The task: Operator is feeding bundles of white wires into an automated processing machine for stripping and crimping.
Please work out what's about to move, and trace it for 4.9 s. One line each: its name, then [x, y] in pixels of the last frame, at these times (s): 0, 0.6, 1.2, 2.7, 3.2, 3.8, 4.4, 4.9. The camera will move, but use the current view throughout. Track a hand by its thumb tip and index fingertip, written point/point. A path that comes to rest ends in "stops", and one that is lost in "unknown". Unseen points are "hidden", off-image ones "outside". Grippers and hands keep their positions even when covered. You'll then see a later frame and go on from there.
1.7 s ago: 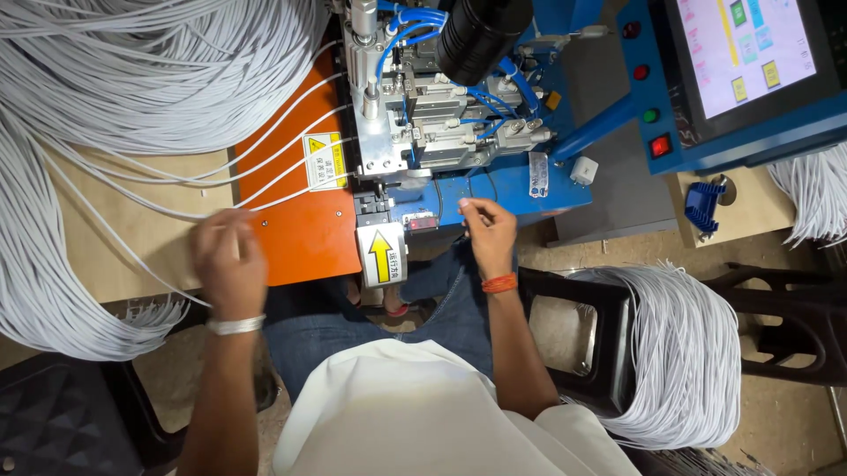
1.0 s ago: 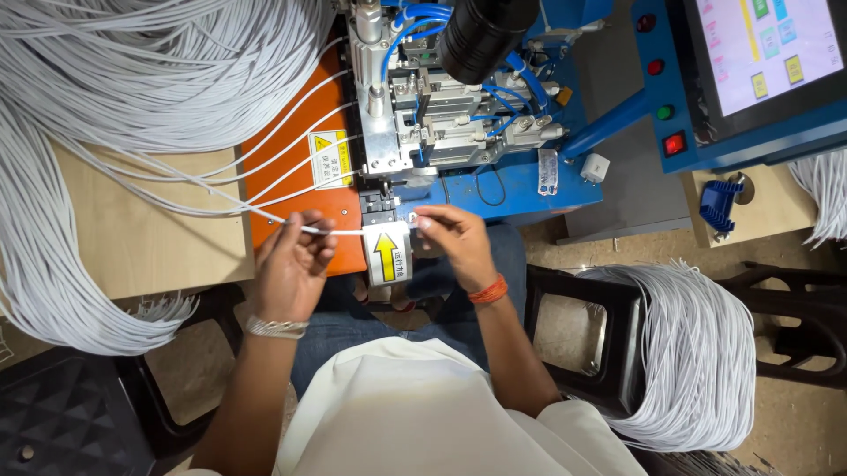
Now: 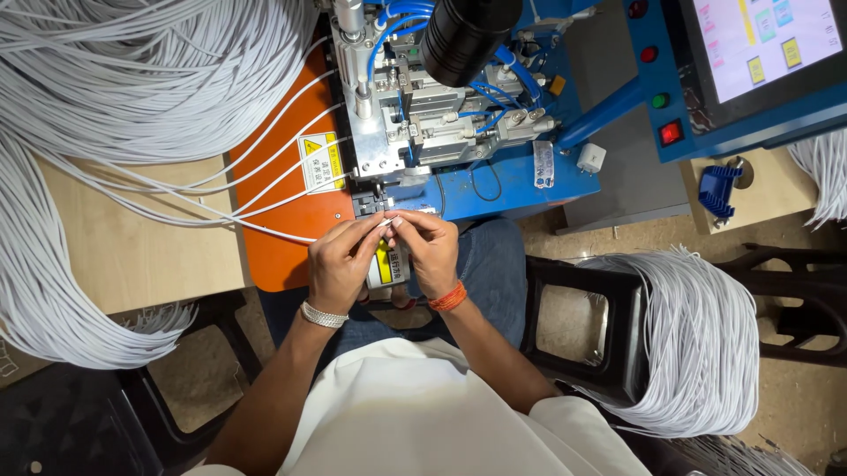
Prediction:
left hand: [381, 231]/[381, 214] [381, 231]/[373, 221] [377, 232]/[372, 223] [374, 223]/[380, 204] [375, 221]/[384, 200] [376, 223]/[385, 204] [357, 221]/[372, 205] [347, 221]/[356, 206]
right hand: [397, 220]/[386, 213] [390, 213]/[382, 211] [387, 218]/[382, 213] [398, 209]/[396, 199] [397, 213]/[396, 208] [402, 205]/[397, 201] [399, 203]/[397, 194] [396, 193]/[399, 191]

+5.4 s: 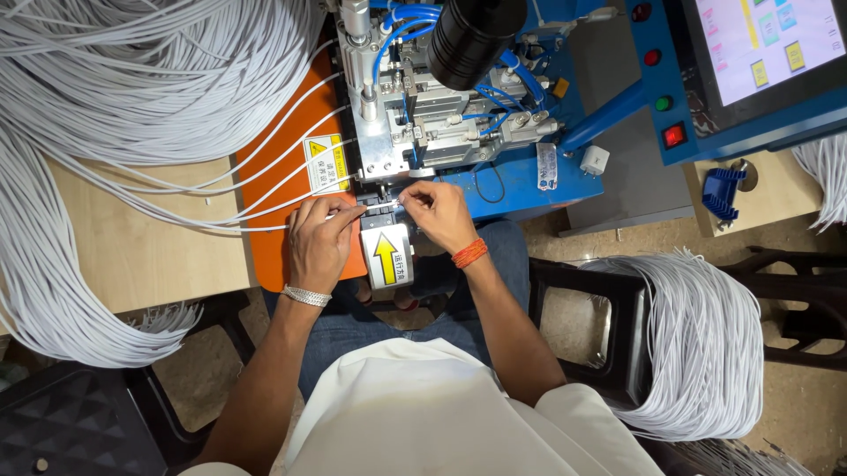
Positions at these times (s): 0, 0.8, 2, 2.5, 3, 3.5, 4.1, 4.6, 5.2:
white wire: [245, 230] [255, 212] stops
white wire: hidden hidden hidden hidden [101, 218] [239, 211] [241, 198] [241, 197] [242, 207]
left hand: [352, 224]/[362, 209] [328, 225]/[335, 226] [64, 225]/[23, 231] [52, 191]/[2, 177] [129, 226]/[144, 232] [297, 225]/[322, 234] [387, 239]/[384, 222] [385, 244]/[387, 234] [388, 247]/[387, 239]
right hand: [405, 198]/[404, 195] [441, 191]/[435, 189] [461, 199]/[456, 198] [464, 199]/[460, 198] [460, 203]/[455, 201] [401, 229]/[389, 211] [394, 230]/[388, 223] [394, 236]/[389, 232] [399, 241]/[399, 235]

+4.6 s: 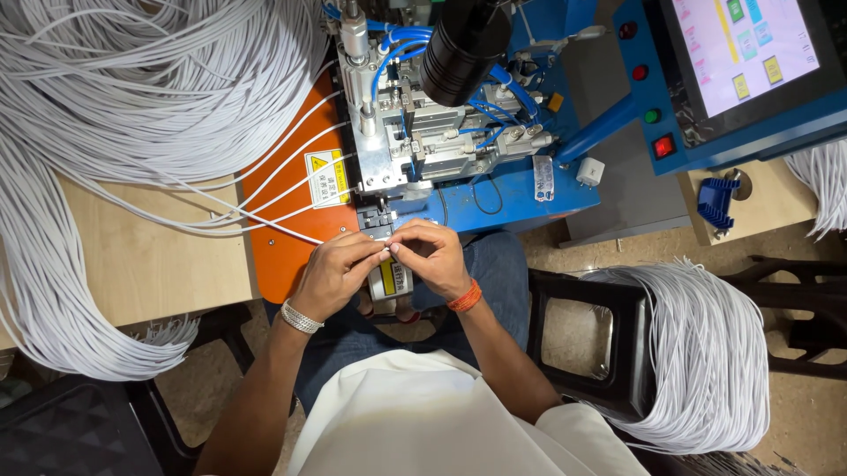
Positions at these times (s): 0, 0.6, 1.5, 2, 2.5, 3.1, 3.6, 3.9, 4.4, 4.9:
white wire: [245, 213] [246, 223] [248, 231] hidden hidden hidden hidden hidden hidden hidden
white wire: hidden hidden hidden hidden hidden hidden [98, 277] [132, 236] [198, 241] [264, 224]
left hand: [385, 256]/[387, 246] [388, 259]/[387, 251] [389, 252]/[385, 241] [110, 94]/[119, 102] [107, 206]/[79, 199] [64, 240]/[17, 239] [62, 246]/[63, 262] [175, 267]/[181, 276] [225, 255]/[244, 261] [335, 238]/[359, 249]
right hand: [393, 248]/[389, 244] [399, 253]/[399, 246] [403, 237]/[399, 240] [428, 221]/[421, 222] [436, 228]/[430, 226] [437, 231]/[430, 228] [418, 283]/[418, 259] [443, 305]/[433, 276] [512, 264]/[515, 235] [404, 232]/[393, 223]

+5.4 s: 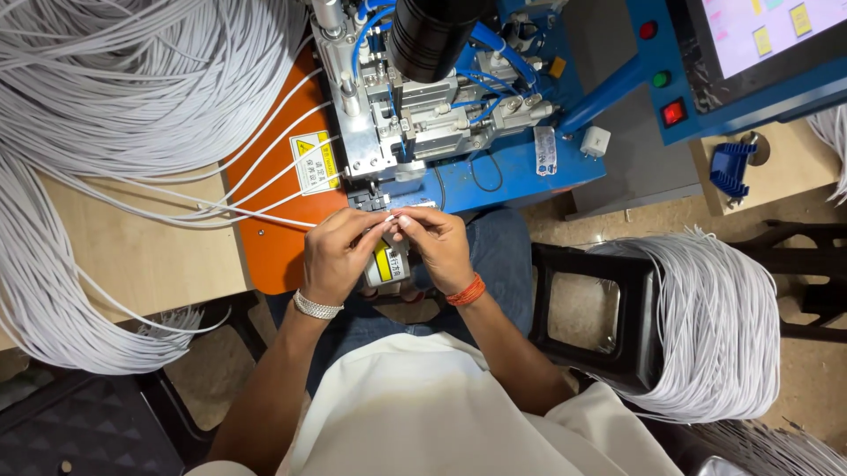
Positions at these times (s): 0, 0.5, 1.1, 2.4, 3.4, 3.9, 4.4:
white wire: [245, 213] [242, 210] [241, 219] [241, 231] stops
left hand: [384, 226]/[384, 213] [383, 238]/[385, 228] [374, 217]/[377, 211] [377, 215]/[381, 201] [368, 206]/[380, 196] [323, 225]/[338, 206] [323, 222]/[337, 204]
right hand: [404, 220]/[394, 211] [399, 225]/[394, 224] [393, 218]/[391, 206] [396, 202]/[393, 198] [395, 196]/[394, 198] [392, 192]/[393, 184] [395, 188]/[393, 183]

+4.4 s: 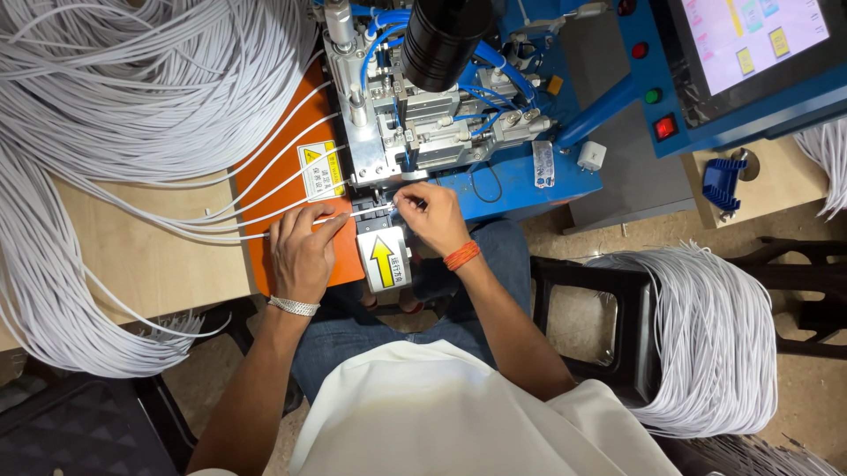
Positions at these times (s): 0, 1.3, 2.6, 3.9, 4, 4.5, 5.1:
white wire: [249, 238] [261, 219] stops
left hand: [330, 232]/[344, 215] [139, 291]/[96, 294] [294, 224]/[317, 233] [385, 234]/[378, 230] [384, 231]/[377, 228] [386, 225]/[383, 213] [387, 224]/[391, 211]
right hand: [400, 200]/[398, 195] [452, 195]/[447, 196] [415, 229]/[406, 217] [398, 217]/[393, 214] [399, 218]/[394, 213] [403, 216]/[402, 206] [402, 215]/[400, 204]

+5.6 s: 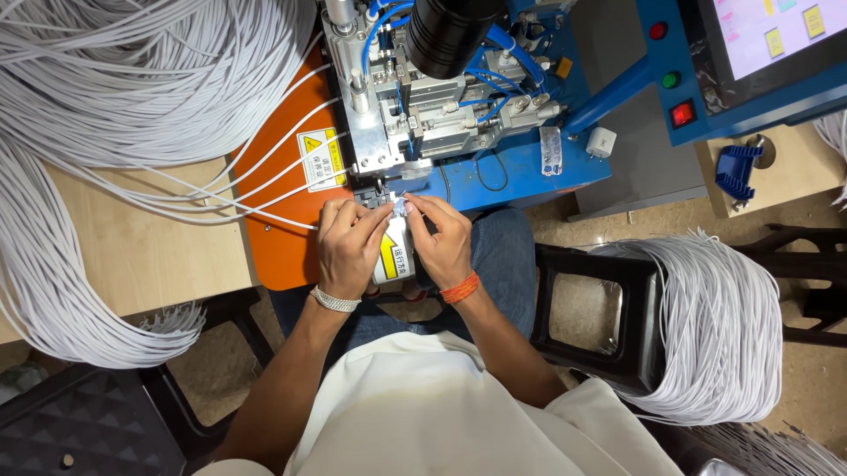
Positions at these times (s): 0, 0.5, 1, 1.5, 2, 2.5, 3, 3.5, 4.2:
white wire: [251, 210] [247, 214] [246, 216] [246, 226] stops
left hand: [388, 219]/[389, 203] [387, 220]/[388, 206] [384, 214]/[389, 196] [375, 208]/[384, 193] [346, 221]/[355, 205] [345, 220]/[353, 205] [345, 219]/[354, 205] [274, 232]/[282, 230] [96, 274]/[71, 276]
right hand: [409, 207]/[407, 195] [406, 208]/[403, 194] [402, 202]/[398, 193] [399, 194]/[397, 195] [397, 188]/[399, 183] [397, 189]/[397, 183] [399, 190]/[400, 189] [454, 186]/[449, 193] [464, 189]/[459, 193]

